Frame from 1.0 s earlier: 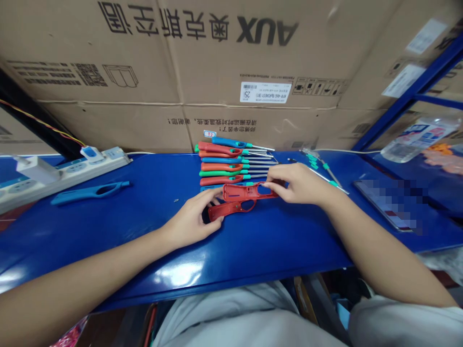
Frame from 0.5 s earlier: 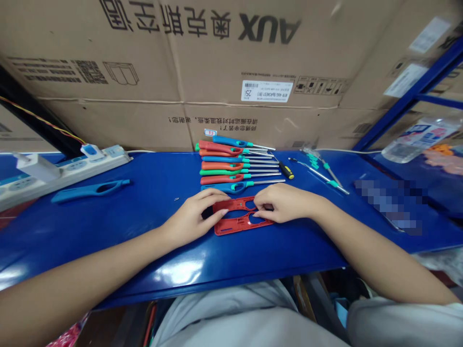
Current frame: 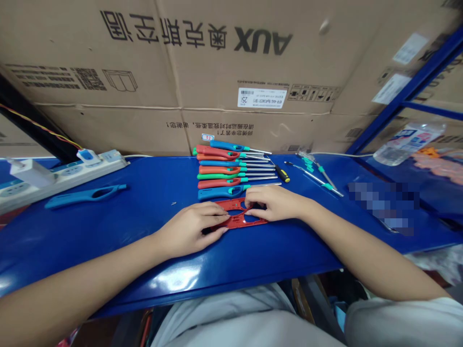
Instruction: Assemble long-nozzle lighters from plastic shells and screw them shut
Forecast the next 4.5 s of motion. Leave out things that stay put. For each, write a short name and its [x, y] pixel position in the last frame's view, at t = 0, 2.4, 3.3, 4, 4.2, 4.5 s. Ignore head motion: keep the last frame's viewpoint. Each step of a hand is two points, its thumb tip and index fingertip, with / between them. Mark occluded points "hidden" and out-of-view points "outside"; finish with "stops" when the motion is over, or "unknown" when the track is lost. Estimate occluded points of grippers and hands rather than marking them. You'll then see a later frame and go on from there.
red lighter shell half: [237, 222] [236, 218] [225, 223] stops
metal nozzle tube with green collar and wires: [320, 170] [319, 149] [251, 183] [234, 203] [233, 206] [232, 207]
left hand: [226, 229]/[235, 221] [223, 224]/[226, 217] [209, 215]/[206, 218] [216, 210]/[224, 205] [222, 215]/[226, 205] [221, 216]/[224, 209]
right hand: [249, 213]/[250, 212] [318, 146]/[322, 151] [256, 189]/[245, 187] [247, 206]/[235, 203] [244, 210]/[237, 207] [243, 211]/[236, 208]

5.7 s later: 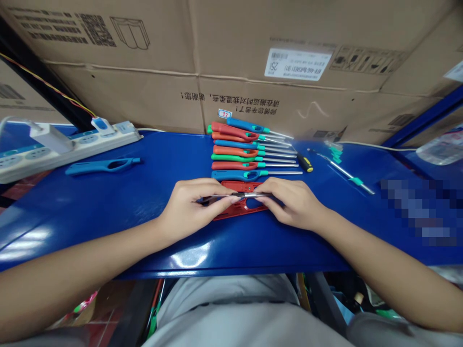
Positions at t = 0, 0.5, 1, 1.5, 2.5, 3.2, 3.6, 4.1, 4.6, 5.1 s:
metal nozzle tube with green collar and wires: [252, 195] [250, 198] [251, 201] [248, 205] [246, 208] [237, 205] [262, 197] [268, 203] [269, 203] [272, 199]
left hand: [236, 199]/[239, 198] [238, 204]/[241, 202] [240, 209]/[244, 203] [242, 214]/[242, 210] [244, 216]/[243, 214] [243, 213]/[243, 204] [236, 207]/[243, 189] [238, 207]/[245, 202] [233, 207]/[240, 203] [232, 201]/[240, 198]
right hand: [260, 199]/[254, 196] [261, 202]/[251, 197] [258, 203]/[254, 198] [262, 204]/[252, 202] [261, 206]/[254, 207] [265, 205]/[242, 203] [269, 202]/[258, 197] [272, 207]/[260, 205] [269, 208]/[257, 206] [270, 205]/[265, 203]

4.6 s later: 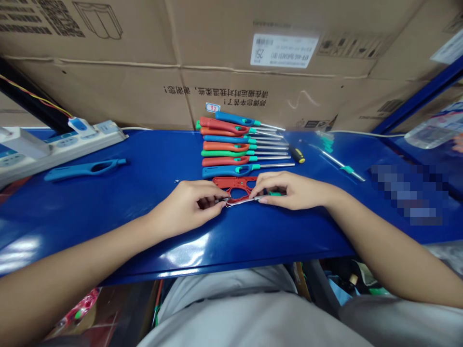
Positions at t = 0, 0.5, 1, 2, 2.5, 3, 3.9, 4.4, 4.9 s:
metal nozzle tube with green collar and wires: [260, 197] [264, 193] [264, 193] [256, 191] [255, 195] [253, 201] stops
right hand: [261, 202]/[249, 201] [262, 199]/[257, 197] [261, 199]/[259, 197] [260, 192]/[256, 194] [259, 195]/[256, 197] [258, 202]/[258, 202] [251, 206]/[251, 204] stops

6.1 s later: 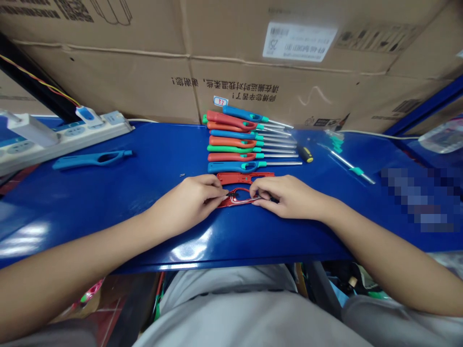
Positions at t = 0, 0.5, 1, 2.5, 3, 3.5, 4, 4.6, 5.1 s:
red lighter shell half: [229, 200] [229, 200] [229, 201] [230, 201] [231, 203] [233, 205] [234, 207] [238, 206] [239, 204]
metal nozzle tube with green collar and wires: [257, 198] [257, 198] [256, 198] [256, 199] [253, 203] [257, 202] [257, 205] [276, 198] [275, 195]
left hand: [225, 198]/[230, 201] [226, 207]/[226, 197] [224, 209]/[222, 202] [225, 208]/[229, 196] [231, 208]/[241, 193] [237, 212]/[245, 192] [237, 213]/[244, 204] [234, 212]/[241, 200] [234, 213]/[240, 204]
right hand: [257, 204]/[255, 200] [259, 202]/[256, 202] [257, 203]/[257, 202] [257, 202]/[258, 201] [255, 197]/[258, 198] [249, 196]/[251, 201] stops

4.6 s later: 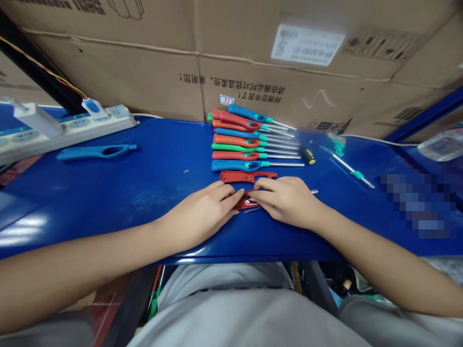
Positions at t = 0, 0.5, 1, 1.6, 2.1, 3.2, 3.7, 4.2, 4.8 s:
red lighter shell half: [241, 203] [241, 202] [240, 197] stops
metal nozzle tube with green collar and wires: [279, 198] [277, 194] [270, 200] [268, 193] [266, 194] [262, 200] stops
left hand: [237, 209]/[244, 198] [237, 210]/[242, 202] [234, 204]/[241, 198] [227, 205]/[242, 193] [226, 205]/[245, 200] [228, 208]/[244, 200] stops
right hand: [255, 197]/[252, 198] [252, 196]/[249, 199] [261, 210]/[264, 208] [262, 199]/[267, 196] [263, 197]/[261, 200] [259, 205]/[255, 203] [258, 205]/[249, 202] stops

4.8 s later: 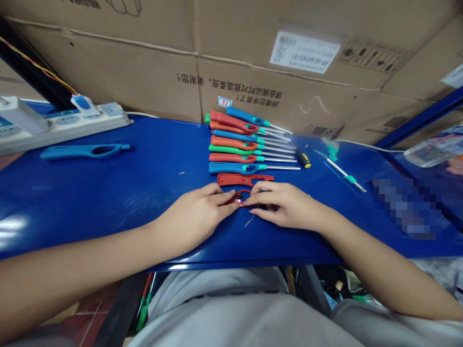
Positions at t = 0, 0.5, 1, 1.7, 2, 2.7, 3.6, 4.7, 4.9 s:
red lighter shell half: [234, 200] [240, 206] [241, 208] [238, 204] [236, 202] [235, 202] [233, 201] [230, 204] [229, 204]
metal nozzle tube with green collar and wires: [260, 205] [270, 203] [277, 204] stops
small green plastic trigger: hidden hidden hidden hidden hidden [334, 145] [268, 192] [245, 200] [243, 201]
left hand: [228, 211]/[239, 205] [235, 213]/[242, 208] [234, 214]/[245, 204] [230, 210]/[245, 203] [228, 207]/[243, 196] [231, 207]/[241, 198] [233, 205]/[241, 196] [232, 211]/[238, 201] [232, 210]/[237, 201]
right hand: [254, 211]/[243, 207] [251, 201]/[249, 200] [252, 199]/[248, 204] [325, 142]/[320, 141] [335, 157]/[337, 159] [329, 146]/[330, 152] [274, 198]/[276, 196] [256, 204]/[254, 207] [253, 204]/[251, 207]

